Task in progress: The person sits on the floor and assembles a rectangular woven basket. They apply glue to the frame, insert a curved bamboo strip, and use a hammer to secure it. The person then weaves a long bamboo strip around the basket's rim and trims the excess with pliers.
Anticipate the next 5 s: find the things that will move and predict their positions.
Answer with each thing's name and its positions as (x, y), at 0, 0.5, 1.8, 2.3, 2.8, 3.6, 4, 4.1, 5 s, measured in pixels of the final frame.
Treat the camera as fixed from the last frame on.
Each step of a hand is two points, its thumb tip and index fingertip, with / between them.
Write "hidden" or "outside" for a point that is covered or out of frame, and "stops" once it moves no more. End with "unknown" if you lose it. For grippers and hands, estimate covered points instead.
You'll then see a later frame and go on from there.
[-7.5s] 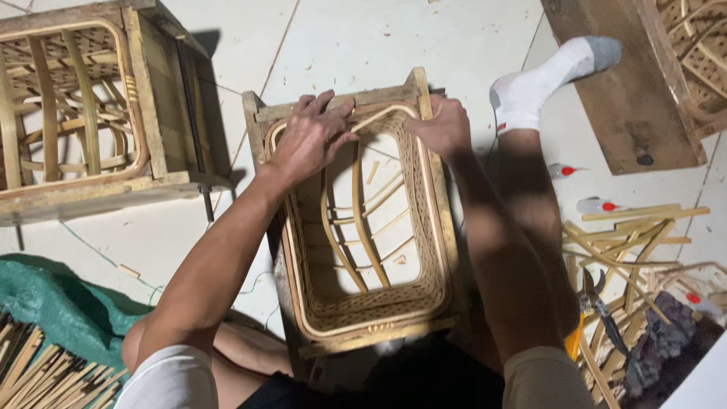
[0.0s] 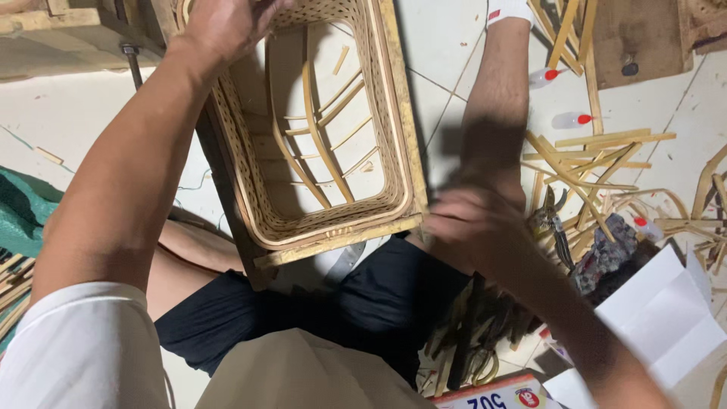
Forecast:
curved bamboo rim strip: (392, 114) (377, 89) outside outside outside outside outside outside outside
left hand: (279, 4)/outside (280, 9)/outside (274, 11)/outside (274, 10)/outside (274, 9)/outside (281, 23)/(269, 23) (273, 16)/(269, 11) (275, 16)/(272, 7) (296, 21)/outside
right hand: (446, 226)/(441, 221) (397, 219)/(404, 211) outside outside (261, 77)/(265, 75) (220, 136)/(220, 135) (225, 141)/(239, 133) (223, 139)/(233, 135) (396, 79)/(370, 72)

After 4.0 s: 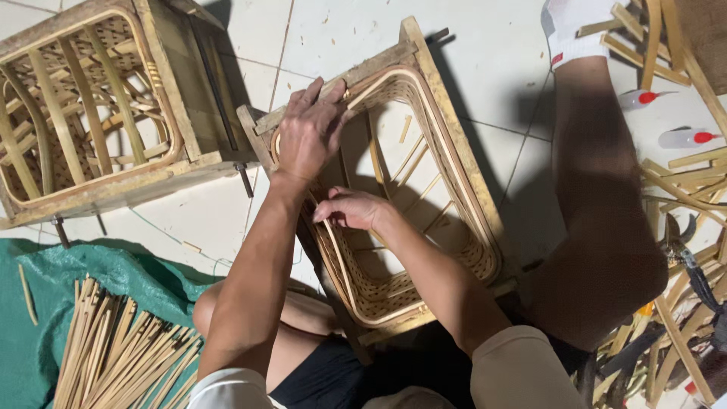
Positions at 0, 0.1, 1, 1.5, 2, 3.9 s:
curved bamboo rim strip: (400, 72) (403, 71) (419, 68) (417, 68) (412, 77) (481, 189)
left hand: (346, 110)/(343, 106) (348, 110)/(344, 103) (366, 106)/(354, 79) (358, 102)/(351, 82) (358, 106)/(348, 86) (327, 101)/(323, 106)
right hand: (321, 214)/(331, 205) (320, 213)/(327, 207) (468, 137)/(441, 129) (461, 141)/(435, 133) (458, 148)/(420, 143) (427, 90)/(424, 112)

